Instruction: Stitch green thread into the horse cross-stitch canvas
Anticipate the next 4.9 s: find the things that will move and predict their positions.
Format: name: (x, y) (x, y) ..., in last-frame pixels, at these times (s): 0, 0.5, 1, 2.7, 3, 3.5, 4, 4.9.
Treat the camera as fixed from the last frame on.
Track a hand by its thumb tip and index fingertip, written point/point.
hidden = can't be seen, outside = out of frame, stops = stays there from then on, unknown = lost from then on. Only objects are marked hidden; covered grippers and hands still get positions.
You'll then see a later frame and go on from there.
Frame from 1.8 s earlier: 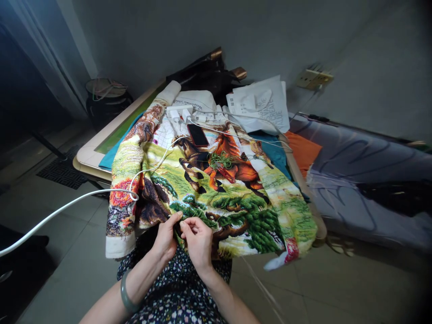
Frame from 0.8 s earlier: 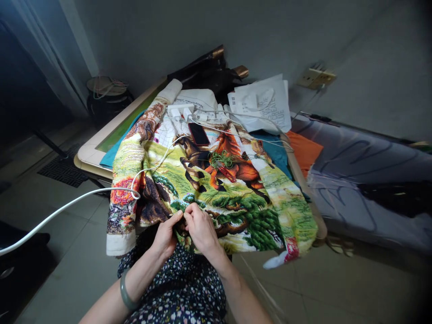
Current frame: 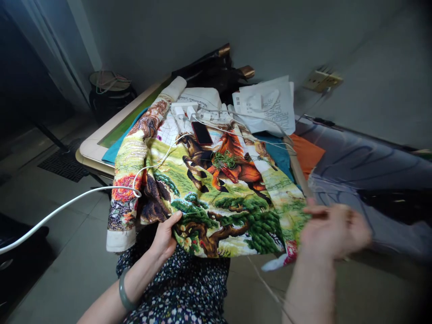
needle with green thread: (304, 210) (312, 210) (306, 206) (187, 217) (187, 217) (238, 199) (253, 219) (188, 215)
right hand: (310, 191)/(298, 198) (333, 189)/(341, 201) (295, 190)/(300, 195) (190, 217)/(185, 219) (190, 216)/(186, 218) (273, 202)/(261, 202) (263, 202)/(253, 200) (193, 216)/(184, 217)

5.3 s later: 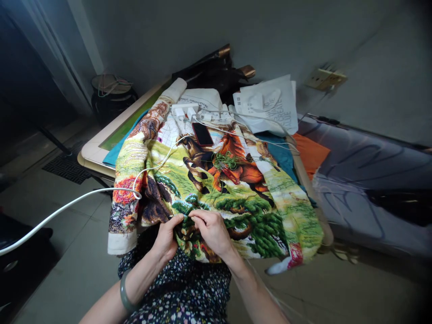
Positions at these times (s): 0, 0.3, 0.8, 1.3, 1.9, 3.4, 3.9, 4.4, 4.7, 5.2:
needle with green thread: (189, 215) (188, 215) (189, 215) (189, 215) (188, 215) hidden (232, 215) (189, 217) (188, 217) (189, 214)

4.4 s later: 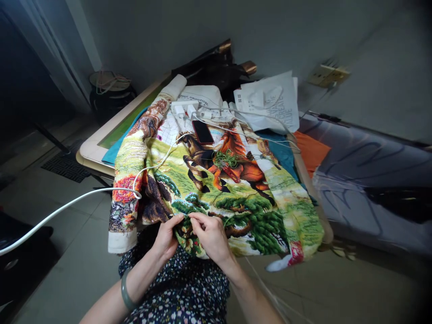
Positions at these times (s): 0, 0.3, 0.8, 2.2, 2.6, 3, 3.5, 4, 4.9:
needle with green thread: (189, 216) (188, 216) (189, 212) hidden (243, 208) (189, 216) (188, 216) (187, 215) (187, 212)

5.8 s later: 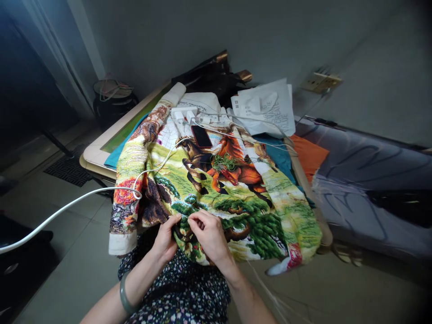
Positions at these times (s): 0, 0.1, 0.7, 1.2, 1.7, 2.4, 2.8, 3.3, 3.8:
horse cross-stitch canvas: (211, 188) (211, 188) (211, 188) (211, 188) (211, 188) (211, 187) (208, 178) (204, 175) (207, 179)
needle with green thread: (188, 218) (188, 218) (192, 221) (188, 220) (184, 220) (183, 222) (177, 202) (171, 199) (171, 204)
left hand: (181, 215)/(178, 217) (181, 215)/(178, 216) (182, 215)/(178, 216) (182, 215)/(178, 218) (182, 213)/(180, 215) (183, 211)/(180, 214) (175, 193)/(172, 193) (171, 189)/(168, 189) (171, 193)/(169, 193)
right hand: (191, 218)/(188, 224) (191, 217)/(188, 224) (196, 219)/(196, 229) (192, 217)/(192, 229) (188, 218)/(185, 227) (183, 221)/(184, 222) (178, 201)/(178, 203) (172, 198)/(172, 200) (172, 203)/(172, 204)

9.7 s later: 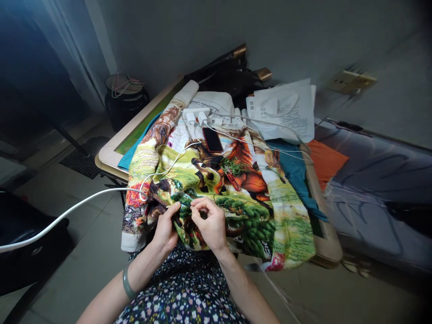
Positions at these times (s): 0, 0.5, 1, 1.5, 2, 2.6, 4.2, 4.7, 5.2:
needle with green thread: (190, 206) (186, 209) (185, 209) (184, 213) (179, 215) (181, 214) (182, 202) (315, 193) hidden
right hand: (193, 207)/(194, 213) (190, 209)/(189, 215) (190, 208)/(190, 215) (187, 212)/(183, 217) (180, 215)/(182, 215) (183, 213)/(181, 214) (185, 200)/(183, 205) (302, 177)/(288, 185) unknown

